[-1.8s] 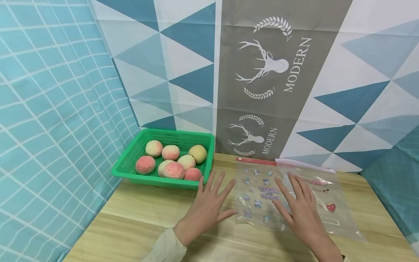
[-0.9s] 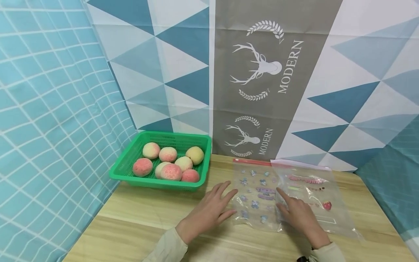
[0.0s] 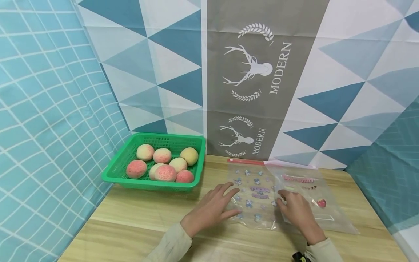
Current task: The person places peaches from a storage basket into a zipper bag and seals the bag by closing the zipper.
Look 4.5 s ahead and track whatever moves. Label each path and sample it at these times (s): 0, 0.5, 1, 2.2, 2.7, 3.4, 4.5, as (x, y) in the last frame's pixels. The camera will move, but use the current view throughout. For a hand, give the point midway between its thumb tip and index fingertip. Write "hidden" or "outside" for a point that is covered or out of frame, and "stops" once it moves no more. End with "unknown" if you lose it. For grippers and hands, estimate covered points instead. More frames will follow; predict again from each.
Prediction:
clear zipper bag with strawberry print: (309, 196) (303, 195) (295, 192) (267, 202) (270, 209) (263, 216) (270, 203)
left hand: (237, 202) (230, 190) (221, 172) (224, 180) (236, 194) (246, 201) (241, 195)
right hand: (277, 198) (275, 197) (273, 198) (254, 236) (260, 227) (257, 196) (268, 197)

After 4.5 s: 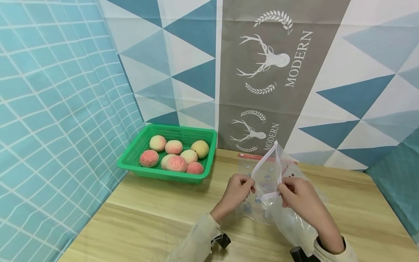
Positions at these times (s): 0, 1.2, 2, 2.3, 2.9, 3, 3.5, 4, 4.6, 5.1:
clear zipper bag with strawberry print: (282, 198) (278, 183) (275, 182) (276, 184) (268, 184) (267, 184) (268, 188) (262, 186) stops
left hand: (251, 189) (253, 181) (257, 181) (259, 185) (251, 175) (250, 174) (226, 160) (185, 151) (176, 155) (178, 160)
right hand: (280, 193) (303, 177) (294, 172) (287, 172) (274, 173) (273, 173) (272, 172) (266, 164) (268, 164) (270, 164)

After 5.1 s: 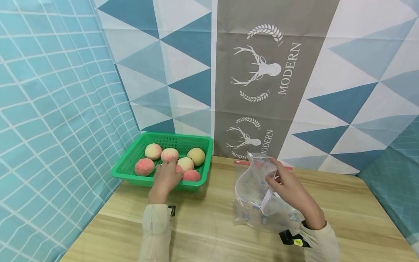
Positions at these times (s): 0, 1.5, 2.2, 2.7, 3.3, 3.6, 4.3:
pink peach: (172, 171) (178, 165) (184, 161) (189, 158) (197, 158) (199, 156) (209, 160)
left hand: (174, 166) (180, 161) (185, 157) (190, 156) (198, 157) (199, 156) (209, 161)

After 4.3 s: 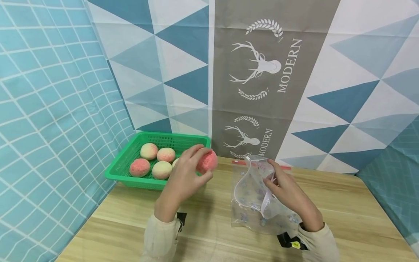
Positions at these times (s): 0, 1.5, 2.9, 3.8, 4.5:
clear zipper bag with strawberry print: (260, 191) (263, 193) (262, 190) (263, 188) (271, 183)
pink peach: (206, 161) (245, 183) (238, 189) (267, 191) (280, 192)
left hand: (206, 162) (246, 185) (240, 190) (244, 192) (253, 192)
right hand: (263, 170) (258, 172) (257, 170) (263, 167) (283, 159)

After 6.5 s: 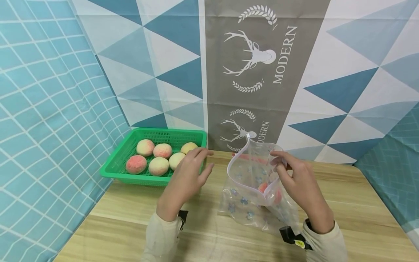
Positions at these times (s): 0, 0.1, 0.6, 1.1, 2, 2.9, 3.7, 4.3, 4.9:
pink peach: hidden hidden hidden hidden (187, 173) (187, 173) (187, 169) (187, 165) (187, 158)
left hand: (210, 160) (207, 160) (199, 160) (195, 160) (186, 170) (180, 171) (182, 165) (183, 162) (183, 154)

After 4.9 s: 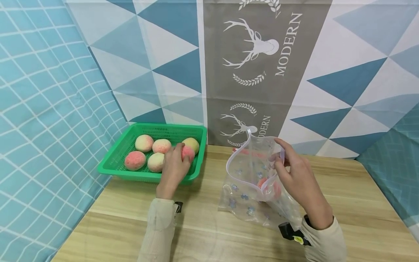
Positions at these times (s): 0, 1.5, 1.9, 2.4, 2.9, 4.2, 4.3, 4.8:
clear zipper bag with strawberry print: (260, 175) (261, 176) (261, 176) (260, 176) (261, 176) (265, 180) (265, 180) (262, 185)
pink peach: (187, 154) (192, 145) (193, 143) (197, 140) (202, 136) (246, 167) (245, 171) (241, 181)
left hand: (182, 150) (187, 142) (189, 140) (193, 138) (197, 136) (244, 168) (243, 172) (241, 184)
right hand: (275, 149) (274, 150) (274, 149) (274, 150) (274, 150) (274, 159) stops

